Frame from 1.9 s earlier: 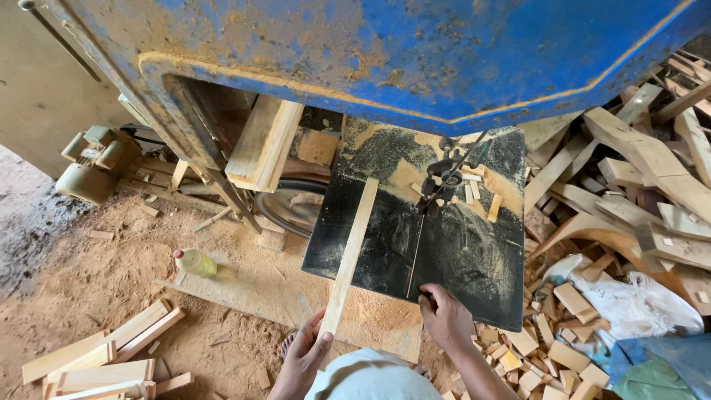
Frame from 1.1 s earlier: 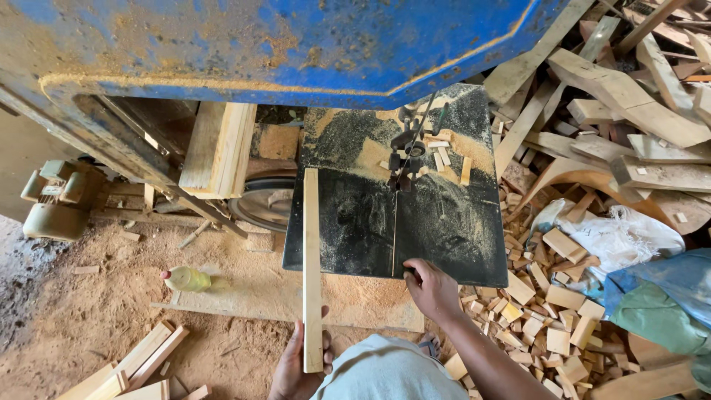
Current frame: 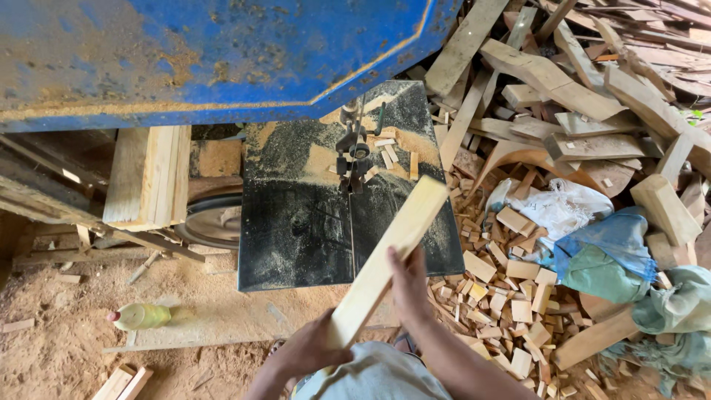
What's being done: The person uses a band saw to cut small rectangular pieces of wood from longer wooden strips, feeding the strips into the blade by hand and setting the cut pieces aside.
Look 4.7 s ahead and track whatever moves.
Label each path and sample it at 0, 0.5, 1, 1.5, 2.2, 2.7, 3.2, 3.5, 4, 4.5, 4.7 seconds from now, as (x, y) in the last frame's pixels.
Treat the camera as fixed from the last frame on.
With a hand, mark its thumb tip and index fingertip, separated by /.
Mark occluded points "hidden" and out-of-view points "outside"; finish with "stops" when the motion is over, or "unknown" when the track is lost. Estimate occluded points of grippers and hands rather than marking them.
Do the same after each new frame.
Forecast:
long pale wooden strip: (384, 264) (447, 250) (432, 203) (425, 187) (423, 184) (422, 184) (428, 182) (429, 181) (430, 178) (433, 195) (453, 224)
left hand: (353, 361)/(339, 309) (333, 252)/(333, 240) (346, 204)/(345, 199) (344, 193)/(343, 187) (344, 192)/(343, 187) (343, 194)/(341, 191) (345, 195)/(344, 193) (346, 194)/(343, 192) (346, 192)/(343, 192) (326, 186)/(323, 181) (282, 196)/(281, 192)
right hand: (389, 251)/(395, 241) (403, 241)/(399, 213) (393, 206)/(390, 190) (388, 193)/(386, 178) (387, 191)/(385, 177) (385, 192)/(384, 176) (389, 190)/(386, 174) (390, 189)/(387, 173) (390, 187)/(387, 172) (389, 192)/(387, 176) (410, 202)/(415, 179)

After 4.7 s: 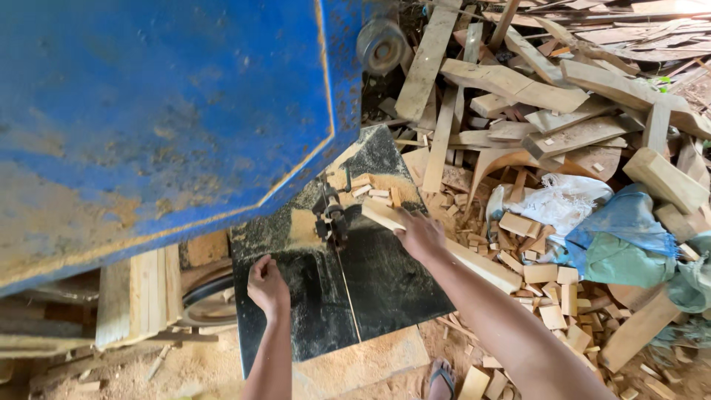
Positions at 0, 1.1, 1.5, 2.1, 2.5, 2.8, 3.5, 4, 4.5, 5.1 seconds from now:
long pale wooden strip: (440, 246) (434, 291) (392, 317) (352, 312) (351, 307) (351, 304) (351, 301) stops
left hand: (271, 260)/(270, 256) (322, 355)/(317, 360) (393, 361)/(371, 333) (386, 387)/(350, 346) (379, 388)/(346, 346) (380, 381)/(347, 338) (380, 378)/(348, 335) (380, 374)/(348, 329) (387, 376)/(352, 333) (387, 373)/(355, 332)
right hand: (393, 234)/(393, 211) (408, 285)/(405, 250) (370, 294)/(378, 259) (332, 298)/(354, 260) (334, 297)/(351, 258) (336, 295)/(350, 255) (337, 291)/(350, 253) (338, 291)/(350, 252) (343, 291)/(353, 251) (344, 290)/(353, 250)

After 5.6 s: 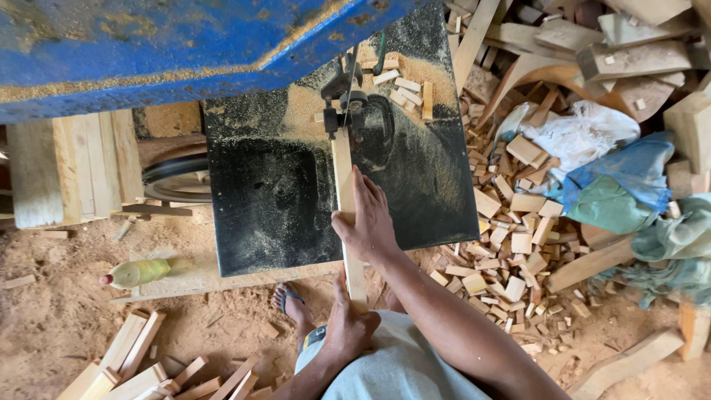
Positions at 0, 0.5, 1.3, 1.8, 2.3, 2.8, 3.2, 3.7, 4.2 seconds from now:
long pale wooden strip: (349, 227) (349, 230) (350, 229) (349, 230) (349, 231) (354, 241) stops
right hand: (337, 215)/(360, 169) (335, 214)/(360, 169) (335, 214)/(360, 168) (336, 214)/(361, 168) (335, 212)/(360, 166) (342, 226)/(369, 183) (341, 221)/(367, 178) stops

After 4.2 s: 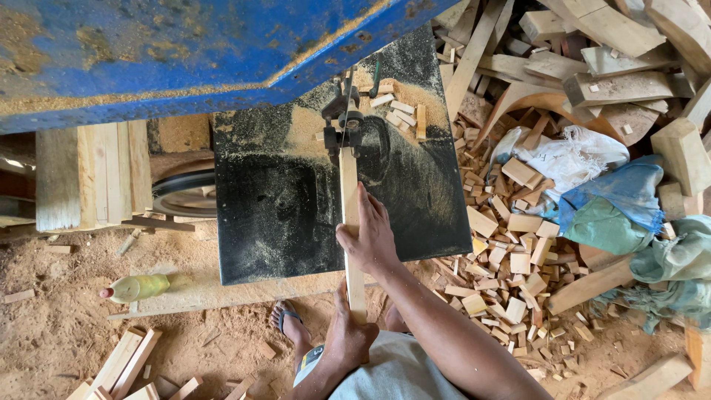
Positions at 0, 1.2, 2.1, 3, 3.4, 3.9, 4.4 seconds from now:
long pale wooden strip: (352, 243) (354, 240) (353, 240) (353, 240) (359, 253) (278, 243) (253, 232)
left hand: (367, 325)/(342, 277) (369, 321)/(342, 275) (371, 318)/(343, 273) (369, 318)/(342, 274) (365, 343)/(346, 296) (216, 288)/(226, 271) (302, 222)/(295, 194)
right hand: (340, 228)/(365, 186) (341, 223)/(365, 181) (342, 221)/(364, 179) (341, 220)/(364, 178) (348, 237)/(375, 200) (377, 249)/(382, 221) (403, 215)/(410, 195)

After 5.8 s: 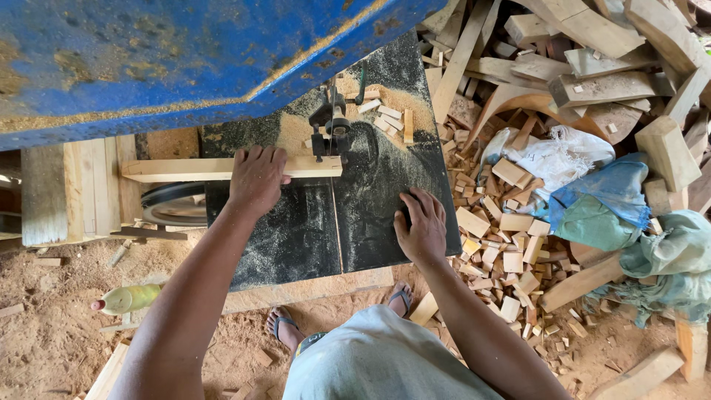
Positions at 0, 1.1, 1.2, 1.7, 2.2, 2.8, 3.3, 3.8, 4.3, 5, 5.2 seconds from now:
long pale wooden strip: (232, 169) (234, 168) (233, 167) (234, 167) (233, 165) (256, 255) (318, 315) (383, 266) (421, 242) (411, 162) (411, 160)
left hand: (287, 176)/(278, 162) (285, 173)/(277, 159) (286, 173)/(277, 159) (286, 172)/(278, 158) (286, 170)/(278, 156) (289, 244)/(325, 223) (340, 322)/(354, 281) (368, 332)/(344, 267) (321, 220)/(316, 202) (323, 171)/(318, 166) (322, 168)/(319, 162)
right hand: (400, 212)/(405, 194) (399, 213)/(405, 195) (399, 213)/(404, 195) (399, 213)/(405, 194) (400, 211)/(406, 193) (399, 226)/(404, 207) (356, 352)/(357, 307) (372, 287)/(384, 256) (374, 235)/(367, 200) (376, 168)/(361, 150) (374, 166)/(360, 147)

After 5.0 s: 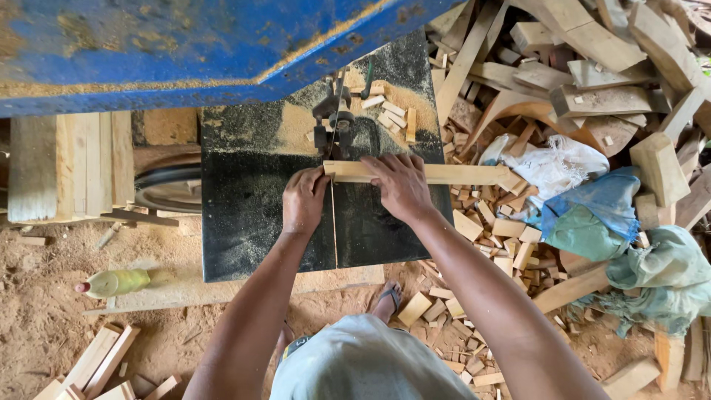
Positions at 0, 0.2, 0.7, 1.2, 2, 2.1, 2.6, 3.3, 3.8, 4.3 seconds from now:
long pale wooden strip: (418, 173) (417, 171) (417, 167) (415, 164) (415, 163) (416, 162) (416, 162) (416, 182) (436, 275) (407, 277)
left hand: (326, 176)/(321, 170) (326, 173)/(323, 166) (325, 169)/(320, 162) (324, 168)/(320, 161) (323, 167)/(319, 161) (324, 165)/(319, 160) (325, 165)/(320, 160) (327, 188)/(319, 182) (309, 263)/(303, 255) (350, 341)/(343, 270)
right hand: (380, 177)/(366, 157) (379, 175)/(366, 154) (378, 170)/(365, 152) (376, 168)/(364, 150) (376, 167)/(362, 149) (377, 168)/(363, 148) (378, 166)/(363, 147) (381, 187)/(364, 172) (398, 287)/(382, 276) (382, 305)/(352, 301)

